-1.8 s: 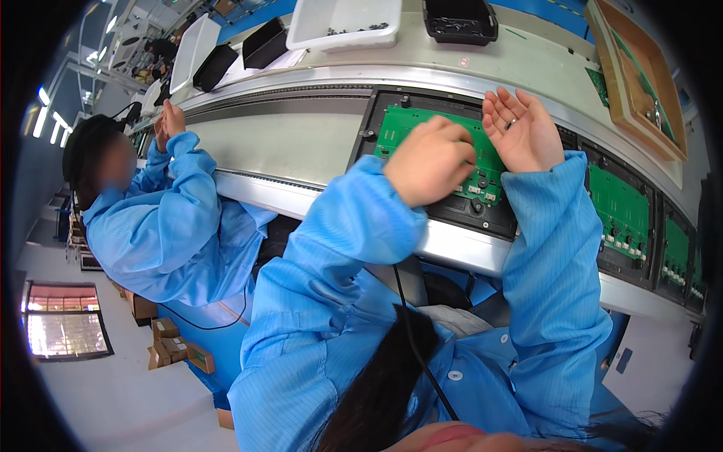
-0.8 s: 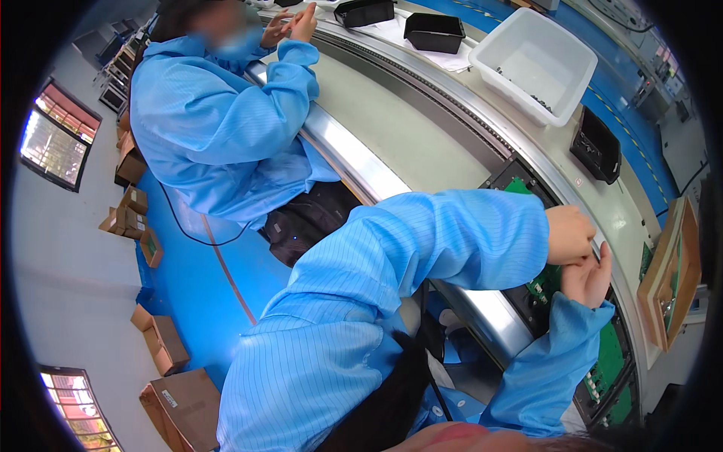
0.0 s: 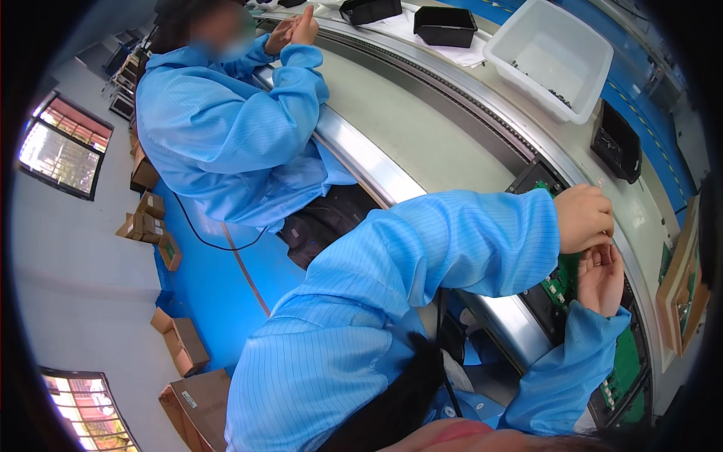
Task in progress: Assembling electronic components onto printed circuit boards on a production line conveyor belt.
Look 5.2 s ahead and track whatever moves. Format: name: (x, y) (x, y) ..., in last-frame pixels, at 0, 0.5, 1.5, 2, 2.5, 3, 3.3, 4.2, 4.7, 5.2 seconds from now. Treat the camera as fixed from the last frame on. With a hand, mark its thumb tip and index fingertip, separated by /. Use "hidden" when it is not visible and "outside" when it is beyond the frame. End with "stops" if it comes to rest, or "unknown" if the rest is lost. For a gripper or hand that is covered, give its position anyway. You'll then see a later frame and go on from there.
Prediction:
green circuit board in black carrier: (561, 258) (561, 258) (561, 258) (561, 258) (561, 258) (561, 258) (561, 258) (557, 255) (556, 253) (549, 236)
left hand: (603, 241)/(604, 237) (601, 244)/(599, 233) (601, 239)/(602, 236) (597, 239)/(597, 236) (593, 235)/(593, 231) (592, 234)/(593, 230) (592, 234)/(593, 230) (577, 184)/(582, 179) (573, 206)/(579, 203) (523, 219)/(529, 216)
right hand: (613, 247)/(603, 236) (611, 244)/(601, 236) (610, 245)/(600, 236) (609, 245)/(599, 238) (604, 245)/(592, 234) (603, 245)/(592, 237) (603, 245)/(591, 236) (616, 271)/(625, 269) (607, 265)/(613, 263) (622, 243)/(622, 243)

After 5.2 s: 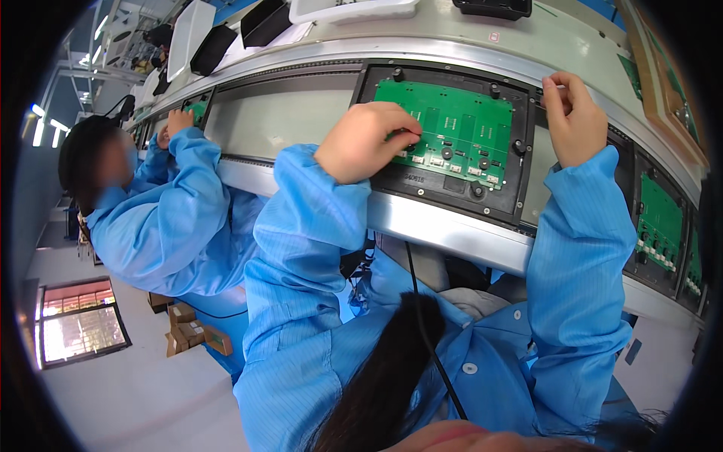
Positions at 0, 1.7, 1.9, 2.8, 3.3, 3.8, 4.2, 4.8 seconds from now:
left hand: (408, 137)/(413, 130) (423, 139)/(427, 135) (424, 139)/(428, 135) (423, 131)/(429, 119) (221, 167)/(192, 161) (246, 129)/(219, 124) (250, 132)/(242, 130) (250, 131)/(238, 129)
right hand: (545, 82)/(550, 83) (537, 74)/(535, 99) (540, 74)/(535, 98) (552, 77)/(544, 92) (558, 74)/(544, 88) (563, 81)/(547, 88) (576, 33)/(559, 32) outside

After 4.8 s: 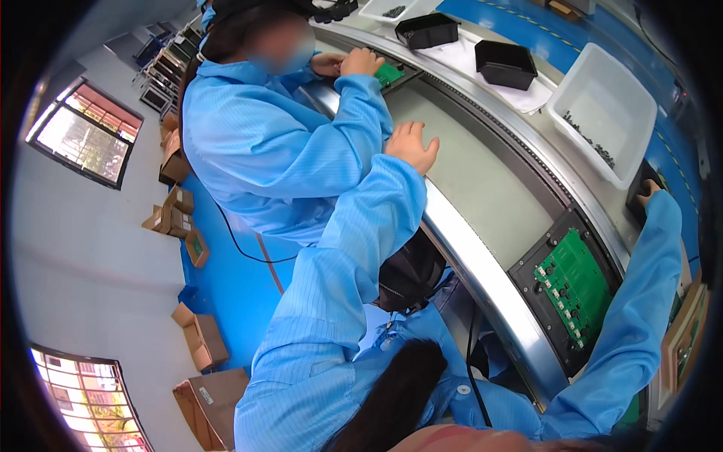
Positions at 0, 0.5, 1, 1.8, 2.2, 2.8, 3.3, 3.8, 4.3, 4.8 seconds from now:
left hand: (435, 141)/(423, 126) (438, 139)/(425, 125) (453, 141)/(440, 127) (425, 133)/(413, 114) (410, 136)/(395, 117) (410, 131)/(389, 120) (431, 126)/(430, 126) unknown
right hand: (645, 194)/(647, 186) (626, 148)/(627, 143) (676, 167)/(676, 166) unknown

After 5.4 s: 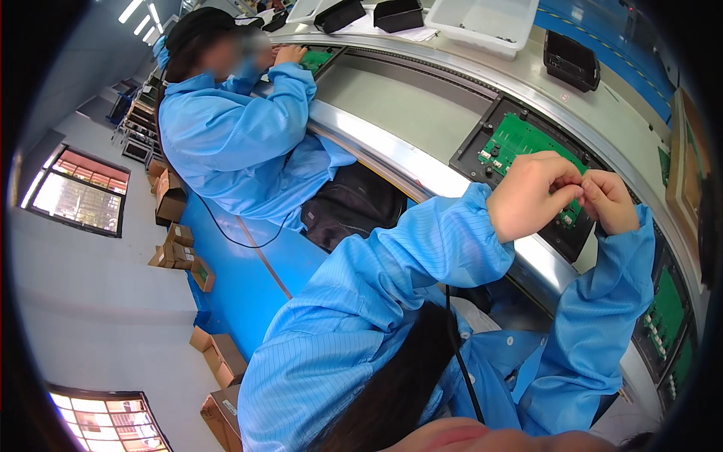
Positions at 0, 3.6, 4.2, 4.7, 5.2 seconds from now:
left hand: (569, 192)/(572, 183) (501, 159)/(507, 159) (493, 143)/(500, 142) (499, 146)/(503, 146) (503, 150)/(505, 151)
right hand: (581, 179)/(581, 200) (617, 134)/(614, 153) (616, 133)/(612, 152) stops

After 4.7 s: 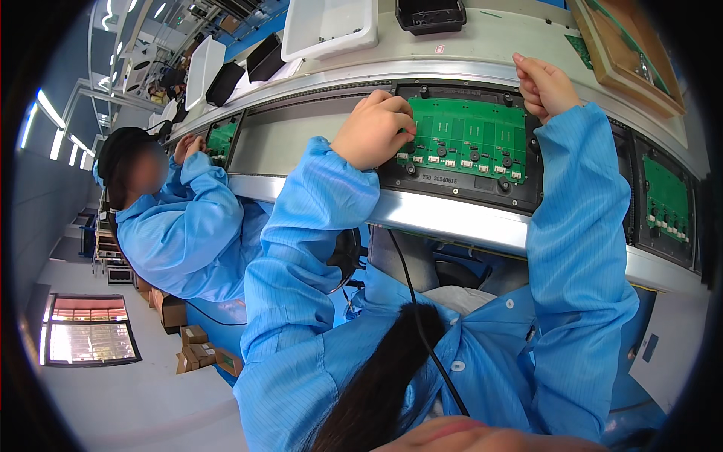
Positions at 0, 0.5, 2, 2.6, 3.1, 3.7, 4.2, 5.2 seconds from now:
green circuit board in black carrier: (463, 140) (463, 140) (463, 140) (463, 140) (472, 137) (557, 154) stops
green circuit board in black carrier: (221, 140) (221, 140) (221, 140) (221, 140) (221, 140) (221, 140) (278, 135) (310, 134)
left hand: (407, 137)/(411, 135) (414, 138)/(417, 138) (423, 140)/(425, 139) (448, 145)/(447, 140) (430, 172)/(384, 133) (349, 179)/(340, 151) (320, 165)/(312, 151) (295, 162)/(294, 151)

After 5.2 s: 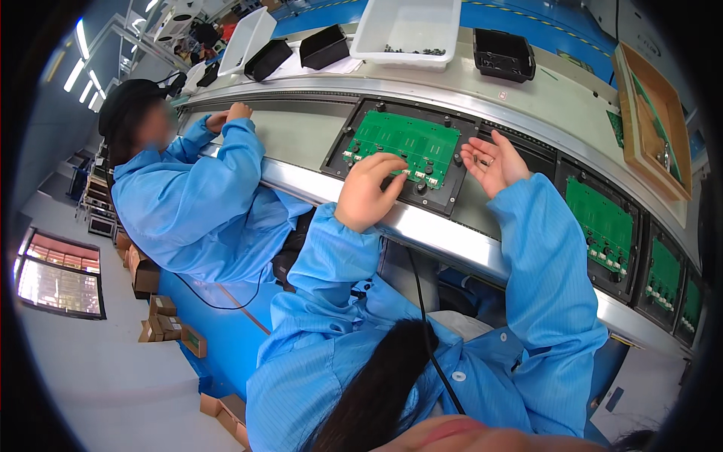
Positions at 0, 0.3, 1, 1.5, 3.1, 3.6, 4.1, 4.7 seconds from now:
handful of small black capacitors: (482, 163) (478, 162) (486, 160) (490, 154) (484, 153) (483, 152) stops
left hand: (406, 179)/(410, 168) (444, 167)/(449, 156) (445, 153)/(448, 144) (426, 164)/(430, 158) (440, 171)/(446, 168) stops
right hand: (494, 132)/(472, 142) (493, 131)/(464, 143) (497, 128)/(466, 138) (504, 123)/(474, 130) (500, 121)/(469, 128) (500, 121)/(468, 127) unknown

